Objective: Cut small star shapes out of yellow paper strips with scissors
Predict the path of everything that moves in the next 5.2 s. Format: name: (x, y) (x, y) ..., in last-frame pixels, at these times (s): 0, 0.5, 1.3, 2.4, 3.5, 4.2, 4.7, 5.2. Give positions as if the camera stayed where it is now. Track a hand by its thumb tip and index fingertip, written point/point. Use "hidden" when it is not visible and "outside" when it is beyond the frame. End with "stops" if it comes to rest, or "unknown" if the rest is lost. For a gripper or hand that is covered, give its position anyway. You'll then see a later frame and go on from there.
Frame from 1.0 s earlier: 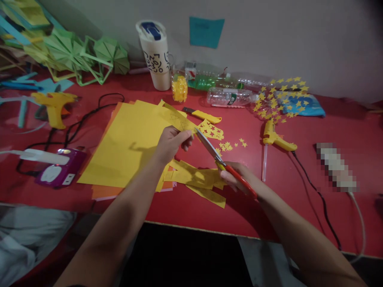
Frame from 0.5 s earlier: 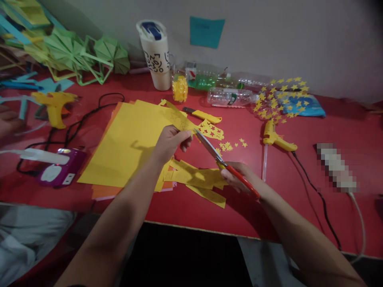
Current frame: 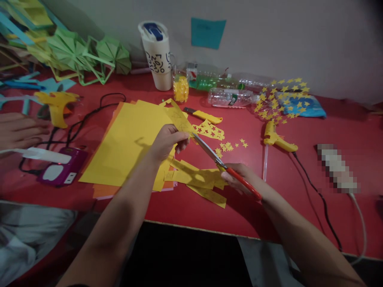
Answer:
yellow paper strip with one star cutout: (180, 118) (181, 119) (177, 127) (180, 135) (196, 109) (197, 111) (201, 111) (199, 109)
left hand: (190, 136)/(187, 144) (189, 137)/(186, 144) (195, 133)/(192, 144) (198, 136)/(197, 149) (189, 127)/(185, 133) (190, 128)/(186, 135) (191, 129)/(186, 133) (195, 131)/(190, 133)

